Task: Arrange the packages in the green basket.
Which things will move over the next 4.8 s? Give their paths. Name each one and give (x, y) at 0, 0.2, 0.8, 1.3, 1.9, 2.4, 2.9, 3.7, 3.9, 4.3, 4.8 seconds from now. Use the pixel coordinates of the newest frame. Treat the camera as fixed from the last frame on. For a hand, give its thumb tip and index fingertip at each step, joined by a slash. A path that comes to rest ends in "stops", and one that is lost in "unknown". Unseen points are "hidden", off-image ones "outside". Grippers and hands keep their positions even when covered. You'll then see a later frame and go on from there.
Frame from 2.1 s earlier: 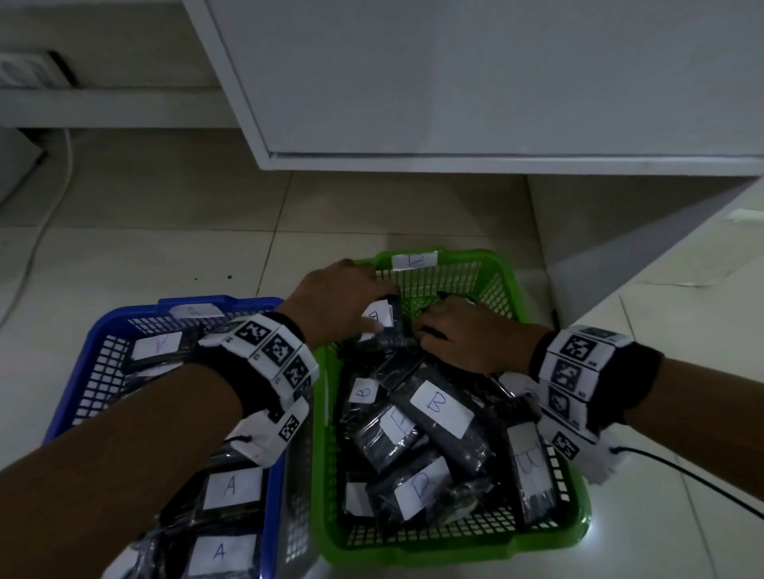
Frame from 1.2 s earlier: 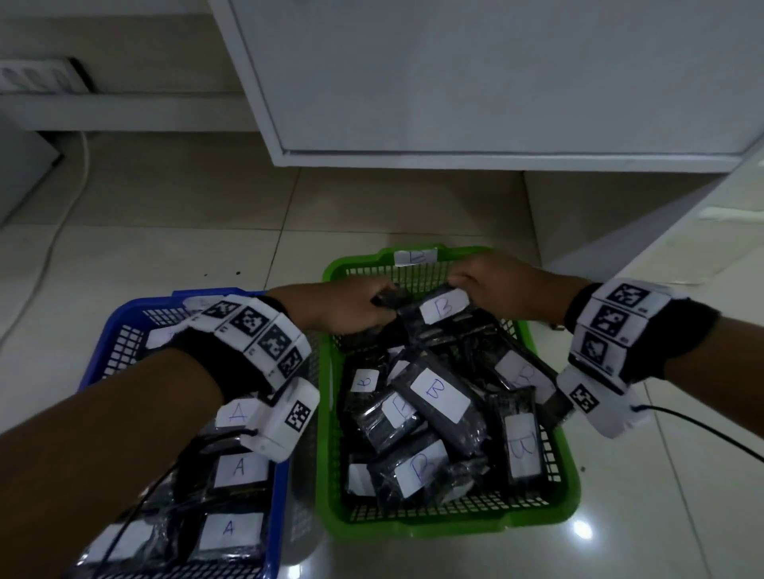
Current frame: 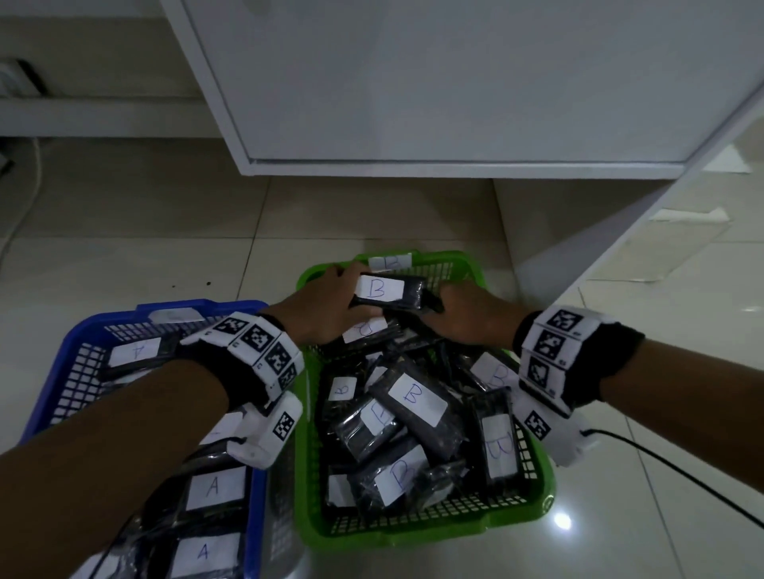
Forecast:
black package labelled B: (392, 290) (383, 281) (394, 279) (422, 302) (421, 303) (415, 296) hidden hidden hidden hidden (364, 305)
black package labelled B: hidden hidden (450, 247) (463, 269) (452, 277) (447, 267) (406, 283) (425, 281) (450, 298) (440, 289) (426, 297)
black package with faint B label: (491, 374) (491, 374) (491, 374) (491, 374) (491, 374) (491, 374) (491, 374) (491, 374) (491, 374) (448, 329) (413, 341)
left hand: (380, 310)/(368, 278) (377, 299)/(364, 280) (386, 295)/(374, 268) (426, 312)/(410, 303) (410, 257)/(422, 270) (395, 292)/(401, 274) (382, 279)/(365, 279) (424, 307)/(416, 286) (431, 308)/(436, 308) (434, 290)/(434, 273) (326, 305)/(318, 296)
right hand: (424, 313)/(444, 319) (405, 330)/(423, 321) (485, 264)/(481, 254) (486, 285)/(476, 271) (470, 291)/(469, 280) (461, 264)/(454, 265) (437, 304)/(430, 304) (468, 297)/(472, 304) (459, 337)/(469, 342) (447, 332)/(447, 316) (426, 353)/(435, 347)

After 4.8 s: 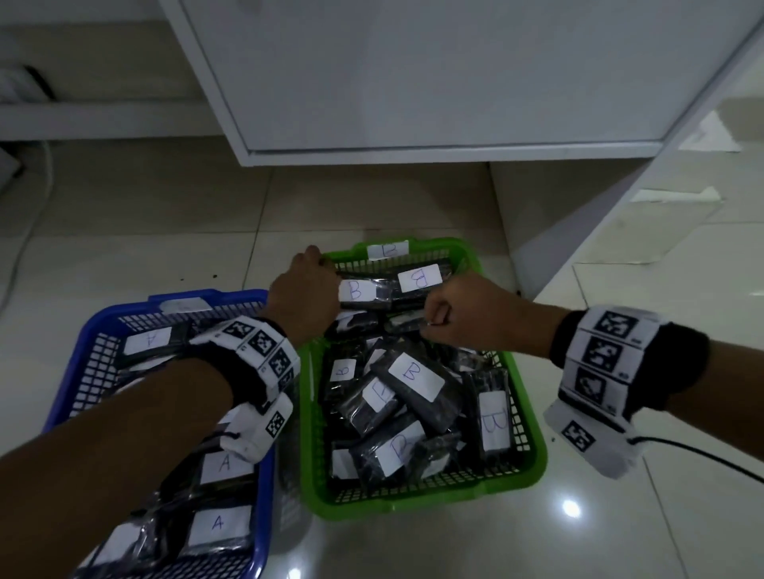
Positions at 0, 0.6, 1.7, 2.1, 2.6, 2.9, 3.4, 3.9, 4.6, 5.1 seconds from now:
large black package labelled B: (419, 382) (409, 374) (350, 277) (352, 281) (362, 280) (373, 293) (366, 274) (366, 315) (358, 328) (365, 331)
black package with faint B label: (408, 321) (410, 320) (410, 321) (401, 323) (431, 324) (416, 329) (414, 321) (426, 313) (418, 311) (424, 304)
left hand: (327, 291)/(319, 283) (362, 309)/(368, 273) (343, 306)/(331, 258) (348, 311)/(335, 264) (359, 309)/(347, 269) (371, 323)/(361, 284) (370, 301)/(359, 266) (353, 334)/(354, 305) (345, 351)/(350, 317) (351, 360)/(360, 318)
right hand: (421, 333)/(430, 327) (411, 415)/(424, 368) (422, 346)/(413, 304) (420, 325)/(411, 317) (444, 336)/(448, 320) (422, 340)/(407, 336) (408, 333)/(405, 322) (421, 328)/(417, 307) (414, 324)/(428, 326) (421, 313)/(439, 320)

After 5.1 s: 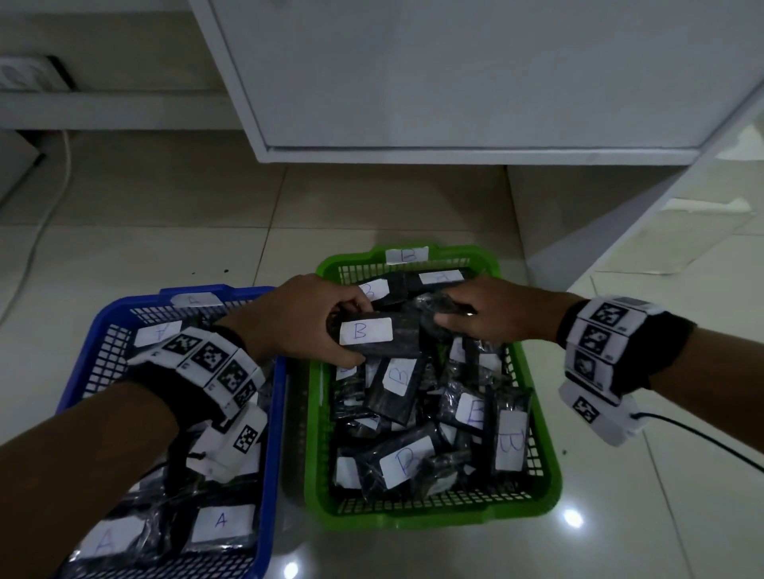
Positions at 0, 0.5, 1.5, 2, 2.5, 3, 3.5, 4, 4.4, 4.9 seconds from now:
large black package labelled B: (377, 333) (425, 316) (442, 355) hidden hidden hidden hidden hidden hidden hidden
black package with faint B label: (438, 308) (517, 243) (509, 236) (487, 248) (505, 241) (509, 251) (497, 252) (457, 271) (407, 311) (429, 321)
olive package labelled B: hidden (504, 299) (488, 307) (455, 320) (466, 311) (470, 316) (458, 318) (422, 340) (390, 385) (343, 340)
glossy black package labelled B: (395, 384) (395, 384) (395, 384) (395, 384) (395, 384) (395, 384) (407, 366) (376, 366) stops
left hand: (362, 362)/(372, 320) (421, 347)/(418, 313) (453, 364)/(428, 335) (414, 403)/(429, 381) (388, 337)/(405, 315) (374, 308)/(375, 276) (419, 395)/(402, 339) (370, 326)/(372, 316) (417, 390)/(411, 333) (367, 356)/(336, 306)
right hand: (435, 318)/(453, 325) (523, 251)/(540, 272) (515, 242)/(510, 260) (487, 250)/(485, 280) (505, 243)/(503, 273) (509, 253)/(503, 280) (493, 253)/(491, 284) (453, 274)/(447, 296) (406, 318)/(396, 327) (428, 331)/(427, 326)

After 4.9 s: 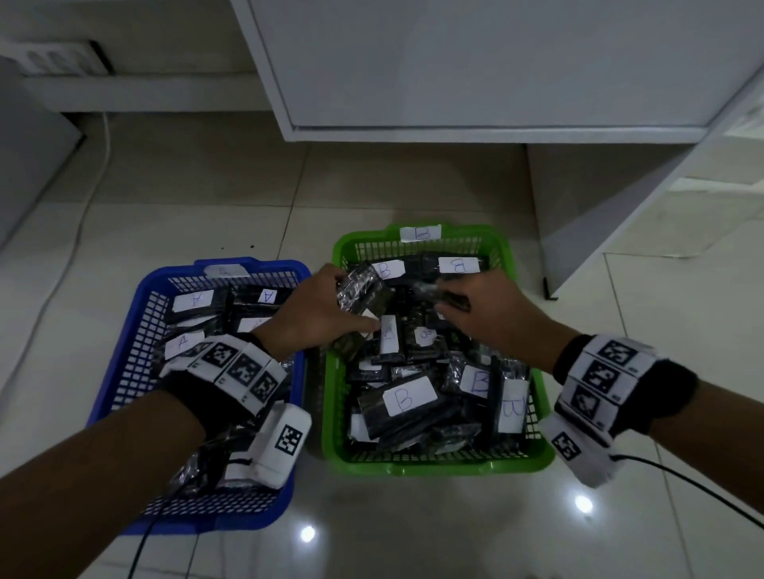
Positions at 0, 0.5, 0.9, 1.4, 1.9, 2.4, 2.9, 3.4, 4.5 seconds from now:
narrow black package labelled B: (511, 405) (511, 405) (511, 405) (511, 405) (511, 405) (511, 405) (511, 405) (511, 405) (447, 287)
black package with faint B label: (439, 295) (433, 308) (443, 306) (439, 298) (444, 299) (448, 295) (442, 303) (453, 303) (502, 366)
olive package labelled B: (358, 308) (359, 301) (363, 297) (360, 297) (382, 369) stops
left hand: (380, 325)/(352, 279) (384, 322)/(361, 281) (386, 321)/(368, 279) (386, 322)/(368, 276) (435, 332)/(416, 314) (426, 367)/(414, 321) (420, 346)/(419, 293) (426, 329)/(427, 291) (447, 296)/(434, 283)
right hand: (437, 304)/(437, 300) (430, 340)/(455, 317) (465, 336)/(453, 308) (456, 321)/(443, 294) (457, 321)/(462, 304) (458, 317)/(469, 305) (480, 321)/(469, 325) (464, 330)/(477, 336) (454, 311)/(446, 277)

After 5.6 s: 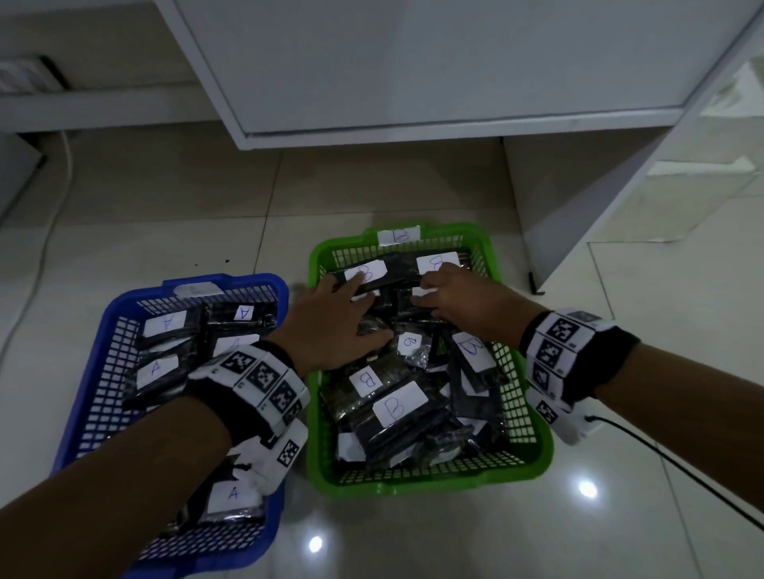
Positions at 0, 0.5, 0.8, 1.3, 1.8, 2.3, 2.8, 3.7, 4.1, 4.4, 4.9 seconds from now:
narrow black package labelled B: (418, 298) (433, 298) (416, 306) (359, 306) (370, 306) stops
small shiny wrapped package: hidden (370, 336) (372, 371) (345, 411) (359, 351) (378, 348) (374, 348) (357, 365) stops
left hand: (391, 333)/(375, 293) (358, 362)/(378, 325) (364, 399)/(377, 352) (349, 446)/(363, 382) (378, 374)/(361, 312) (389, 362)/(370, 316) (390, 363)/(371, 315) (406, 319)/(417, 303) (427, 327)/(415, 313) (442, 338)/(424, 327) (433, 357)/(411, 341)
right hand: (438, 310)/(418, 301) (462, 377)/(478, 343) (426, 338)/(419, 302) (377, 325)/(382, 304) (414, 330)/(414, 325) (421, 339)/(407, 317) (428, 323)/(425, 296) (451, 386)/(458, 339) (470, 352)/(484, 341) (475, 349)/(477, 347) (465, 346)/(460, 342)

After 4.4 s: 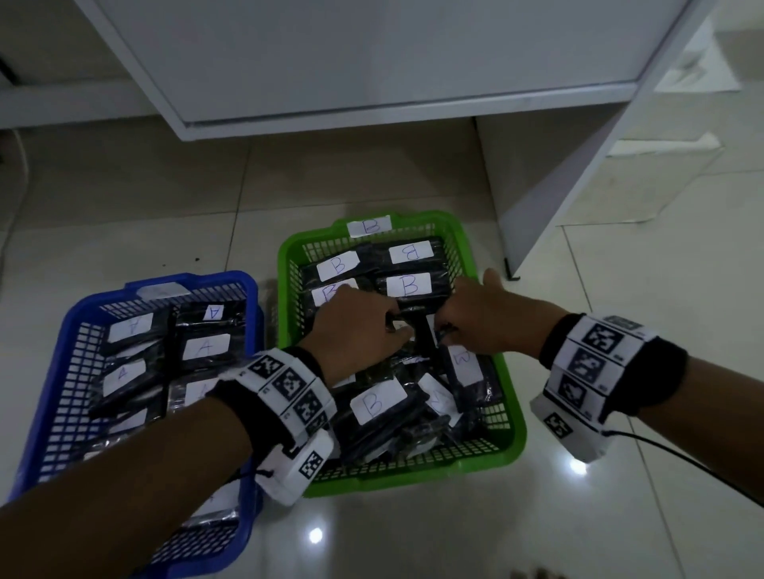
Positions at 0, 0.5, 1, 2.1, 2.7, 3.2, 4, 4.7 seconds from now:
large black package labelled B: (412, 285) (412, 285) (412, 285) (412, 285) (412, 285) (412, 285) (394, 291) (397, 284)
small shiny wrapped package: (323, 361) (323, 361) (323, 361) (336, 307) (328, 319) (324, 329) (325, 320) (328, 318)
left hand: (415, 329)/(397, 318) (407, 348)/(385, 334) (343, 306)/(350, 301) (332, 331)/(339, 284) (330, 349)/(327, 286) (330, 359)/(323, 296) (332, 351)/(322, 294) (332, 348)/(322, 291)
right hand: (448, 338)/(450, 336) (438, 336)/(433, 332) (401, 298)/(376, 305) (433, 298)/(407, 290) (452, 334)/(416, 314) (438, 374)/(409, 335) (433, 294)/(403, 275) (421, 357)/(405, 326)

